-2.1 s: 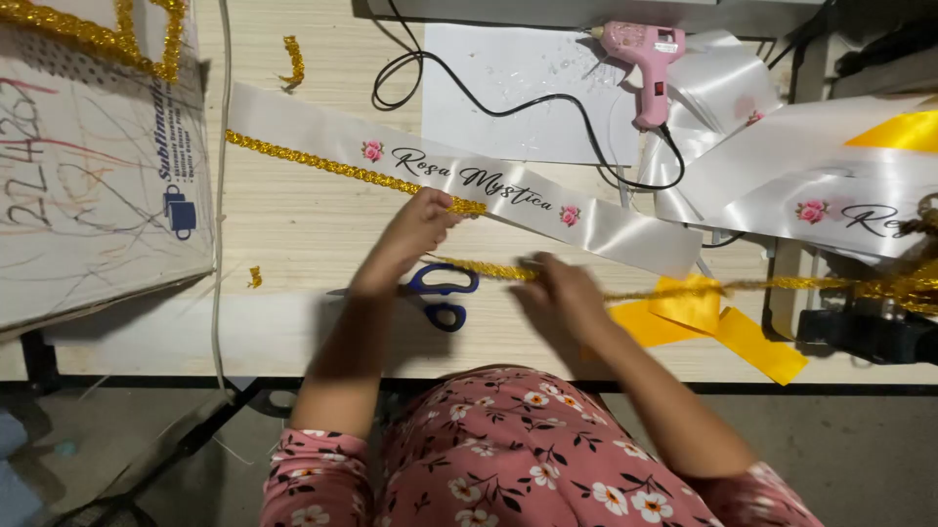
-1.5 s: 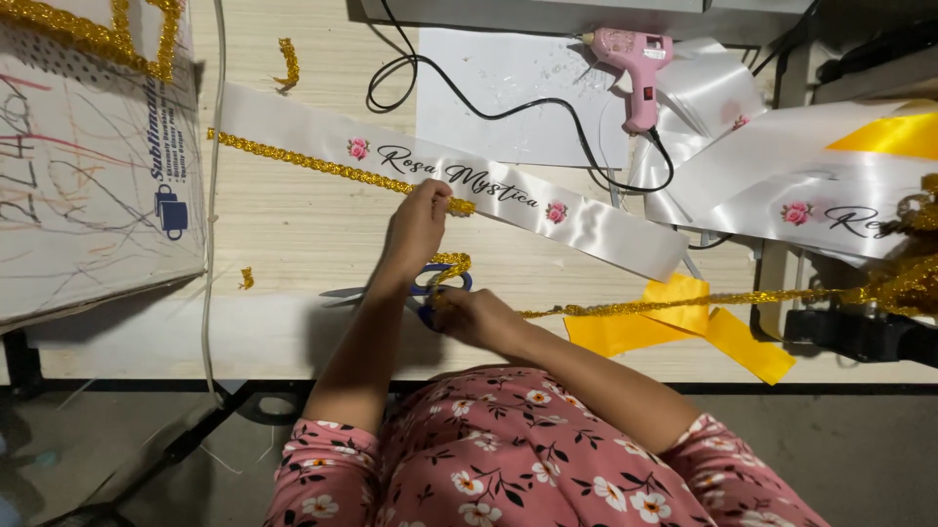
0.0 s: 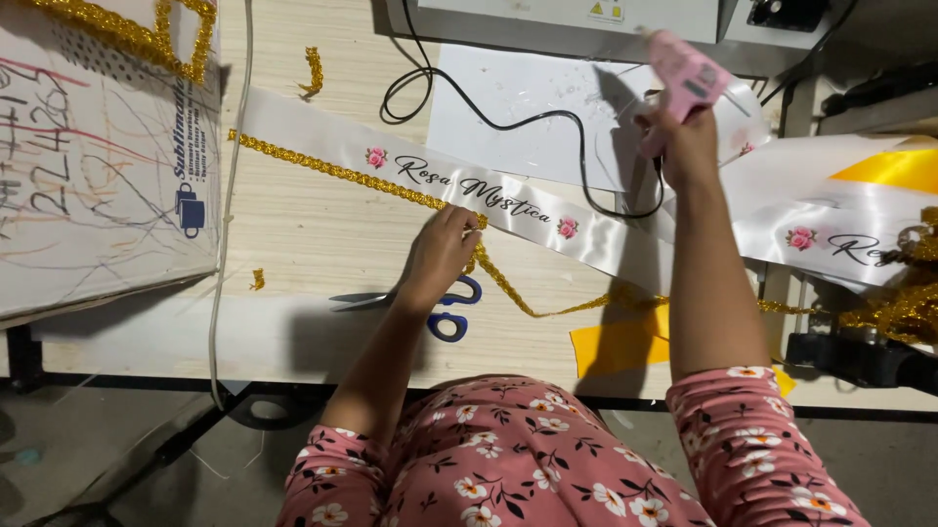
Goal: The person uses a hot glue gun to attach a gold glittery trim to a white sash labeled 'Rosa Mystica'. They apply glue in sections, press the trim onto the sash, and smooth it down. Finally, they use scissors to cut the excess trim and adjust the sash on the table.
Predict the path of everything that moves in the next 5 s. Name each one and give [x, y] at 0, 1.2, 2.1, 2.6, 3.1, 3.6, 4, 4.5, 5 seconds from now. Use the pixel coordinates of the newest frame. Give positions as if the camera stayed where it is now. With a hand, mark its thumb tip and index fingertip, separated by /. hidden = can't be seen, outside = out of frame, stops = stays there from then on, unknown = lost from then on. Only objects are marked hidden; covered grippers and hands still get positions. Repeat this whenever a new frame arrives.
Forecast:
pink hot glue gun: [683, 79] [576, 208] [529, 196] [524, 195] [526, 198] [546, 205] [561, 211] [572, 214] [581, 217]
left hand: [479, 233]/[471, 226] [483, 216]/[471, 218] [476, 214]/[469, 212] stops
right hand: [654, 110]/[665, 94] [578, 222]/[572, 222] [532, 213]/[545, 210] [526, 213]/[547, 207] [531, 215]/[548, 205] [551, 222]/[568, 215] [566, 228]/[573, 220] [579, 229]/[592, 221] [587, 234]/[595, 218]

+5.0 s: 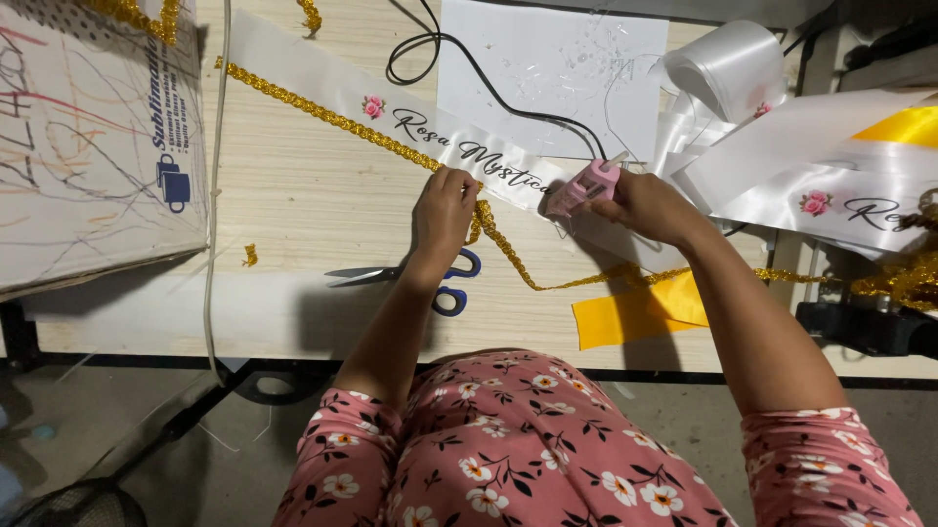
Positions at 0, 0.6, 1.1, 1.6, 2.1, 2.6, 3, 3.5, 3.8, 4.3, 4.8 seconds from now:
pink hot glue gun: [586, 189] [666, 86] [650, 62] stops
white 'Rosa Mystica' sash: [462, 149] [462, 149] [462, 149] [470, 150] [499, 156] [474, 147] stops
long gold glitter trim: [488, 225] [486, 224] [487, 221] [488, 221] [491, 219] [491, 216] [487, 213] [487, 213] [487, 213] [468, 186] [488, 207]
left hand: [474, 184]/[468, 184] [472, 192]/[468, 186] [465, 196]/[461, 179] [466, 195]/[464, 179] [478, 198]/[473, 185] [441, 191]/[433, 177] [446, 193]/[433, 173] [445, 194]/[433, 175] [442, 190]/[433, 172] [432, 180]/[430, 166] [457, 184]/[438, 169]
right hand: [593, 207]/[601, 190] [650, 117]/[652, 104] [662, 115]/[689, 88] [545, 184]/[550, 158] [580, 195]/[574, 162] [620, 200]/[611, 166] [572, 190]/[565, 167] [590, 197]/[582, 179] [622, 228]/[618, 216] [458, 237]/[469, 212] [521, 242]/[522, 239]

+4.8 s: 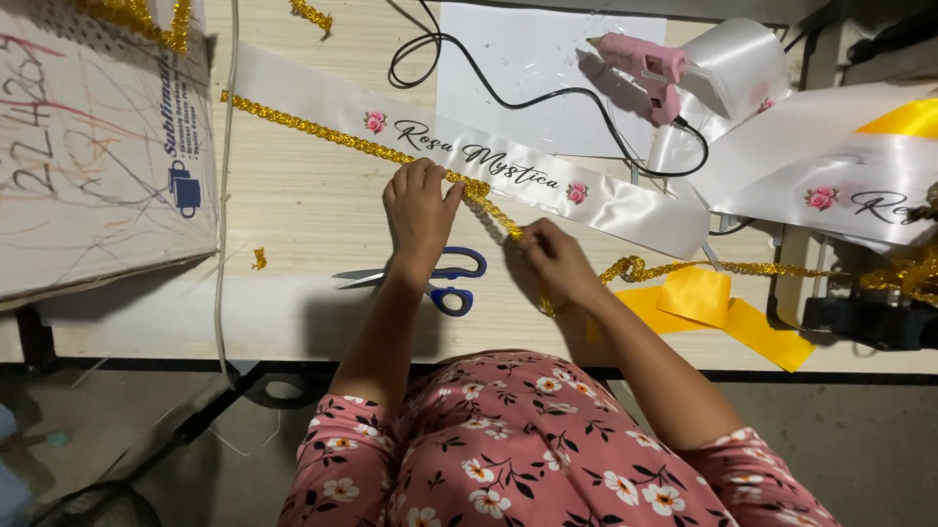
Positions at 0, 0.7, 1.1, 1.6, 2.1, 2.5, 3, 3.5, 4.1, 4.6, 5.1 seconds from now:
long gold glitter trim: [491, 209] [516, 210] [516, 206] [515, 204] [515, 203] [514, 203] [516, 201] [521, 206] stops
left hand: [460, 187]/[441, 172] [473, 191]/[437, 171] [473, 189]/[435, 171] [473, 189]/[435, 173] [471, 187]/[433, 171] [436, 178]/[423, 165] [389, 153]/[374, 146] [511, 227]/[509, 195] [524, 239]/[521, 200] stops
right hand: [524, 244]/[525, 240] [571, 235]/[570, 237] [567, 221]/[575, 226] [565, 216]/[577, 229] [562, 218]/[577, 227] [561, 216]/[580, 233] [562, 217]/[576, 228] [562, 220]/[578, 233] [564, 219]/[582, 234] [565, 221]/[584, 237] [599, 228]/[614, 235]

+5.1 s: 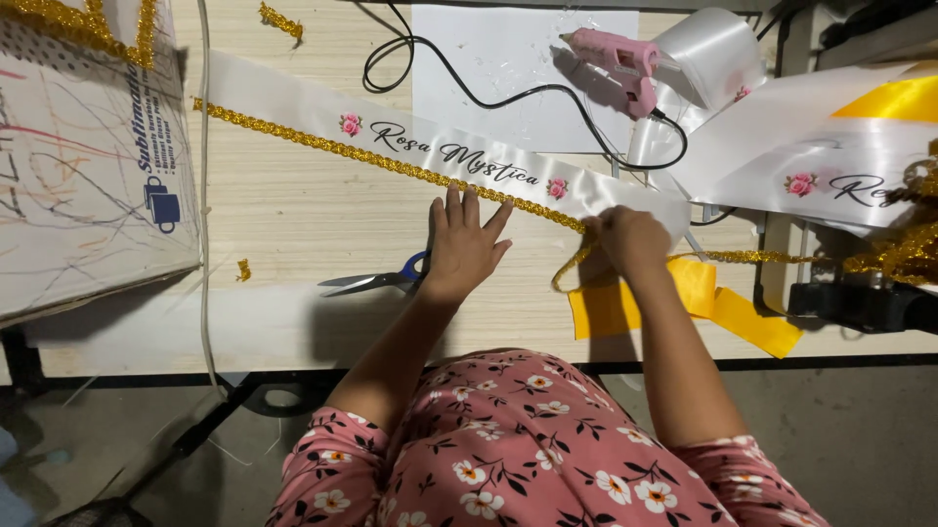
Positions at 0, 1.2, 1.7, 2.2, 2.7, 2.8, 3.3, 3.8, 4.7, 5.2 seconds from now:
white 'Rosa Mystica' sash: [454, 154] [454, 154] [454, 154] [454, 154] [454, 154] [454, 154] [454, 154] [454, 154] [456, 167] [378, 152]
long gold glitter trim: [509, 202] [503, 205] [503, 205] [503, 205] [503, 205] [503, 205] [503, 205] [503, 205] [490, 208] [442, 196]
left hand: [508, 240]/[506, 199] [474, 219]/[477, 197] [463, 224]/[475, 198] [459, 223]/[470, 197] [459, 223]/[472, 196] [460, 223]/[472, 196] [459, 222]/[469, 191] [463, 217]/[471, 194] [321, 127]/[294, 118] [210, 129]/[173, 130]
right hand: [585, 220]/[601, 227] [538, 247]/[535, 217] [482, 245]/[476, 213] [518, 242]/[520, 208] [551, 247]/[548, 214] [556, 240]/[557, 210] [491, 240]/[487, 199] [524, 259]/[526, 232] [524, 268]/[529, 240] [548, 250]/[553, 226]

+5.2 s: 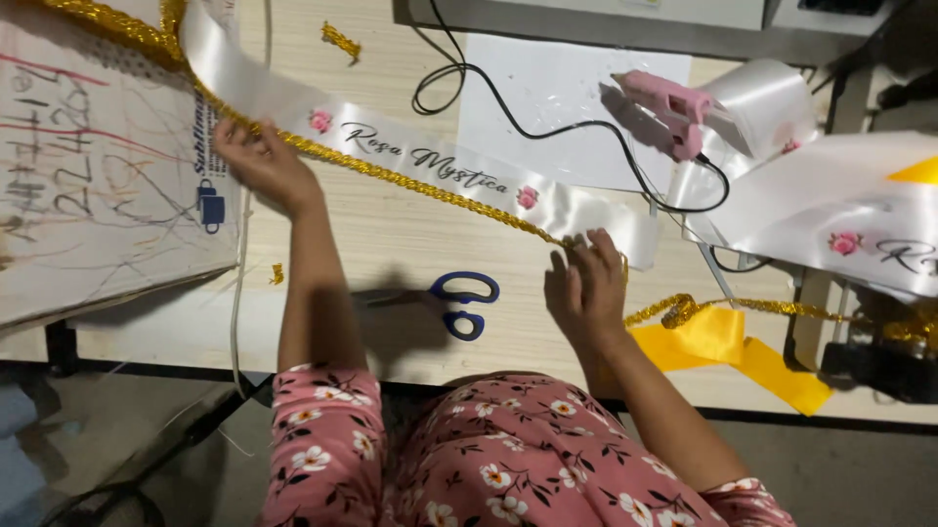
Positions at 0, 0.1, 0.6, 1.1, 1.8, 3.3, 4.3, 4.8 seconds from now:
long gold glitter trim: [476, 206] [472, 208] [475, 206] [521, 217] stops
left hand: [265, 122]/[230, 119] [261, 133]/[232, 132] [511, 236]/[506, 225] [506, 229]/[503, 214] [498, 223]/[499, 211] [500, 220]/[497, 210] [439, 241]/[444, 231] [509, 238]/[516, 225]
right hand: [573, 268]/[581, 245] [568, 262]/[579, 236] [576, 248]/[581, 238] [634, 268]/[626, 264] [650, 272]/[649, 274] [634, 283]/[638, 262] [639, 270]/[634, 266] [561, 275]/[568, 253]

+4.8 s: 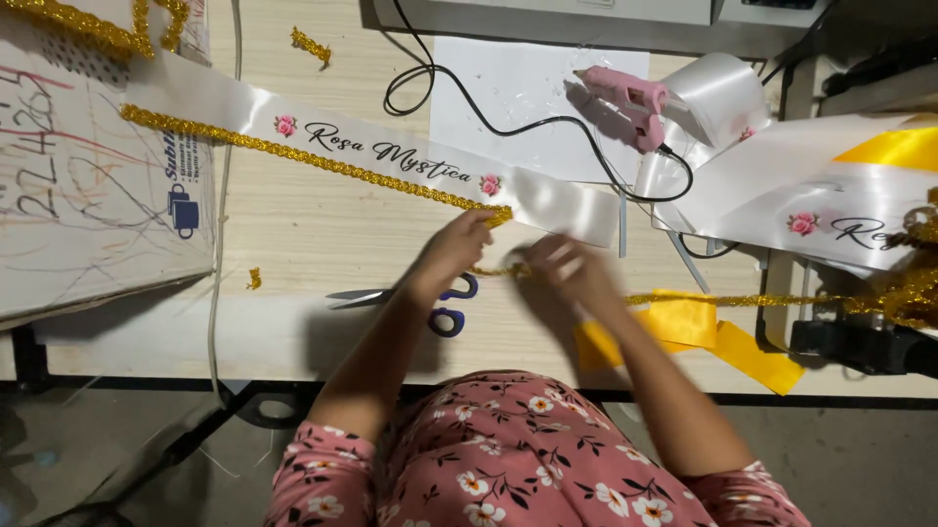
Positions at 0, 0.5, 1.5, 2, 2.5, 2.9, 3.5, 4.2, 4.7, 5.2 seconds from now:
pink hot glue gun: [633, 97] [618, 90] [701, 73] [651, 102] [706, 88] [554, 186] [540, 183] [521, 181] [518, 182] [526, 184]
long gold glitter trim: [501, 215] [479, 223] [492, 221] [481, 214] [475, 209] [471, 198] [463, 201] stops
left hand: [491, 234]/[498, 221] [451, 236]/[443, 247] [499, 239]/[476, 229] [478, 232]/[477, 225] [475, 227]/[474, 223] [473, 202]/[460, 197] stops
right hand: [545, 269]/[551, 246] [625, 117]/[644, 111] [688, 101]/[699, 76] [650, 129]/[660, 123] [695, 111]/[697, 83] [563, 201]/[559, 193] [550, 200]/[552, 188] [531, 197]/[542, 194] [522, 197]/[538, 188] [532, 201]/[547, 195]

